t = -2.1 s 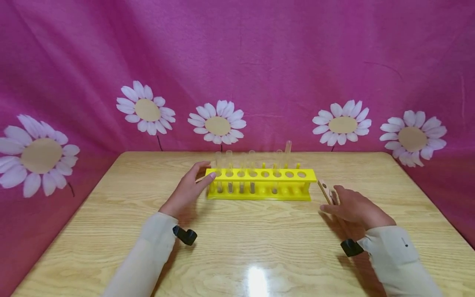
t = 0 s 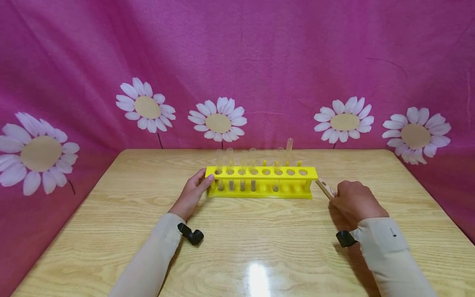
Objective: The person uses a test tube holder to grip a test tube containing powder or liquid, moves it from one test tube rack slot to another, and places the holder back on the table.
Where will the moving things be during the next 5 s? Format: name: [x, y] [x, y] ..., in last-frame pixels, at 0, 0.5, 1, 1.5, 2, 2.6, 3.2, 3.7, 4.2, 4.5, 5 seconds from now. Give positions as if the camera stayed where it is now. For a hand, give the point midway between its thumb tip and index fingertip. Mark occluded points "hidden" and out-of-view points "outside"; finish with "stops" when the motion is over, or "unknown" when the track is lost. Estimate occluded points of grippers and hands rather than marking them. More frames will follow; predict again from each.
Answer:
wooden test tube holder clamp: [329, 191] [338, 182] [339, 158] [321, 146] [302, 148] [293, 160] [293, 167] [293, 169] [293, 170] [294, 167] [299, 159]
glass test tube with dark powder: [278, 170] [278, 170] [278, 170] [278, 170] [278, 170] [278, 170] [278, 170] [279, 170] [280, 170] [282, 169] [284, 161]
right hand: [333, 202] [340, 194] [343, 167] [326, 155] [311, 157] [301, 168] [301, 174] [301, 175] [299, 179] [300, 177] [304, 170]

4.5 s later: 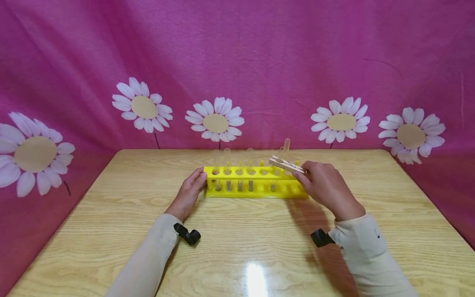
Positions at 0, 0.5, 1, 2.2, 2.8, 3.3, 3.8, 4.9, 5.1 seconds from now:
wooden test tube holder clamp: [291, 167] [296, 159] [308, 149] [307, 166] [303, 170] [300, 169] [301, 163] [313, 152] [316, 151]
glass test tube with dark powder: [279, 169] [281, 161] [292, 148] [292, 168] [290, 171] stops
right hand: [297, 177] [301, 170] [311, 159] [309, 177] [306, 180] [304, 180] [304, 175] [315, 165] [318, 162]

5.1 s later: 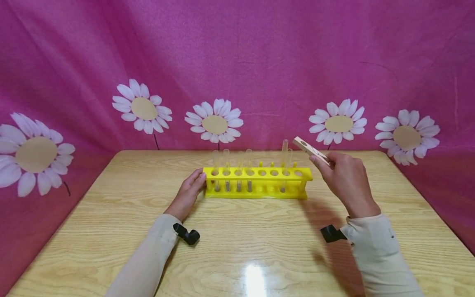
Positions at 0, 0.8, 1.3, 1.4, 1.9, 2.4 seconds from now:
wooden test tube holder clamp: [314, 152] [329, 159] [325, 171] [326, 173] [328, 185] [327, 191]
right hand: [316, 163] [331, 161] [328, 176] [328, 180] [330, 195] [331, 199]

